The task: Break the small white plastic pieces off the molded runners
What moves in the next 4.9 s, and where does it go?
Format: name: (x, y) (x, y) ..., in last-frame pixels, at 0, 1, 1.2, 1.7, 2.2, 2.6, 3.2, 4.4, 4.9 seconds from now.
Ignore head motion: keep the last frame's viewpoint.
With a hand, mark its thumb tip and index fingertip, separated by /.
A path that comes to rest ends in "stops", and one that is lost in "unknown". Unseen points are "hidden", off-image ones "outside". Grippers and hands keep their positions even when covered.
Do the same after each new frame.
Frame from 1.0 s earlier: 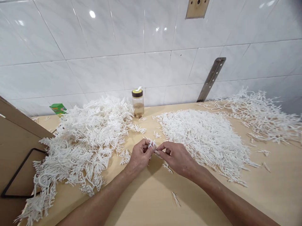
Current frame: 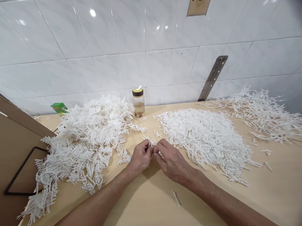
white plastic branched runner: (152, 146) (152, 144) (150, 142) (157, 147) (155, 148) (158, 146) (158, 148) (142, 135) (138, 133)
left hand: (155, 145)/(150, 151) (156, 144)/(151, 151) (152, 141)/(148, 148) (165, 162)/(165, 164) (165, 166)/(167, 169) (152, 144)/(157, 140) (156, 157)/(158, 153) (138, 131)/(136, 133) (134, 128)/(133, 130)
right hand: (158, 154)/(156, 158) (158, 153)/(158, 156) (155, 157)/(155, 161) (177, 134)/(175, 134) (169, 150)/(166, 151) (173, 137)/(172, 135) (177, 129)/(179, 128) (160, 146)/(158, 134) (139, 193)/(134, 169)

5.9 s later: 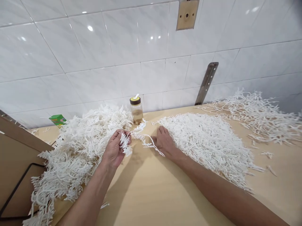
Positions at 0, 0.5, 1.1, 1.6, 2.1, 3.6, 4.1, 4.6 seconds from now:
white plastic branched runner: (134, 138) (138, 136) (154, 148) (155, 150) (151, 149) (150, 149) (153, 147) (155, 149)
left hand: (127, 132)/(124, 134) (134, 126)/(131, 128) (153, 152)/(154, 154) (151, 152)/(150, 159) (148, 149)/(147, 156) (149, 149)/(149, 150) (152, 148)/(154, 150) (153, 149)/(155, 151)
right hand: (154, 135)/(154, 127) (153, 148)/(151, 150) (155, 139)/(156, 146) (159, 135)/(155, 142) (151, 148)/(151, 152) (154, 146)/(154, 149) (157, 143)/(157, 147) (158, 143)/(159, 148)

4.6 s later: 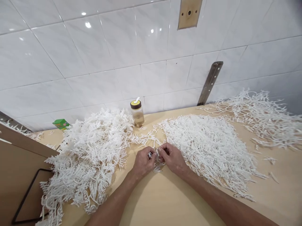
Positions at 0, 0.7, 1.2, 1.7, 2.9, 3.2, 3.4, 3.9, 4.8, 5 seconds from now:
white plastic branched runner: (156, 154) (156, 156) (156, 157) (154, 160) (156, 156) (155, 155) (154, 156) stops

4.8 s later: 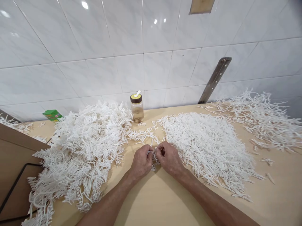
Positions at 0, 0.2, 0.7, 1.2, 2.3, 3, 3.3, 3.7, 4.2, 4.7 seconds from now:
right hand: (158, 150)/(158, 151) (161, 149)/(160, 152) (164, 143)/(164, 147) (158, 150)/(155, 151) (165, 144)/(164, 145) (156, 152)/(157, 156) (157, 152)/(160, 153) (159, 147)/(158, 151) (159, 147)/(160, 154) (161, 151)/(159, 152)

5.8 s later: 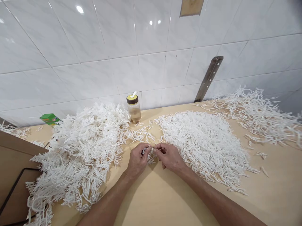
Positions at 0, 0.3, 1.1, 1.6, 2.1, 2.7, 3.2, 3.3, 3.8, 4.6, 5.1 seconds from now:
white plastic branched runner: (151, 153) (151, 154) (152, 154) (151, 153) (151, 153) (152, 145) (154, 147) (154, 151) (150, 157) (149, 160) (150, 160)
left hand: (151, 147)/(152, 148) (150, 149)/(151, 151) (152, 148)/(153, 151) (151, 150)/(152, 153) (148, 144)/(147, 148) (144, 142)/(150, 139) (152, 146)/(153, 139) (150, 146)/(151, 138) (153, 150)/(152, 142) (152, 150)/(147, 158) (154, 151)/(146, 158)
right hand: (154, 149)/(153, 152) (156, 149)/(157, 152) (155, 149)/(152, 150) (155, 150)/(153, 151) (165, 142)/(166, 144) (156, 148)/(155, 144) (157, 146)/(157, 148) (156, 146)/(157, 149) (155, 148)/(156, 152) (158, 148)/(159, 151) (165, 141)/(164, 144)

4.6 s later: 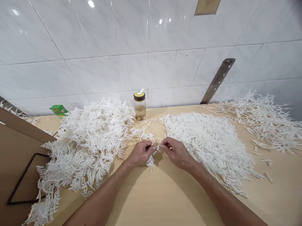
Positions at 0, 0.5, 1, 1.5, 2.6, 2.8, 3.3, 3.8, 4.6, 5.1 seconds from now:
white plastic branched runner: (152, 156) (154, 156) (155, 154) (155, 155) (154, 152) (155, 152) (154, 149) (154, 150) stops
left hand: (156, 147)/(150, 153) (158, 147)/(150, 153) (157, 144)/(156, 150) (156, 146)/(153, 152) (155, 143)/(151, 150) (155, 144)/(152, 151) (154, 143)/(152, 150) (155, 143)/(154, 146) (155, 145)/(152, 150) (154, 145)/(151, 151)
right hand: (162, 145)/(162, 148) (170, 139)/(167, 142) (160, 145)/(158, 146) (162, 145)/(160, 148) (159, 146)/(157, 146) (159, 146)/(157, 147) (177, 136)/(176, 137) (159, 146)/(156, 146) (160, 146)/(159, 149) (160, 144)/(158, 144)

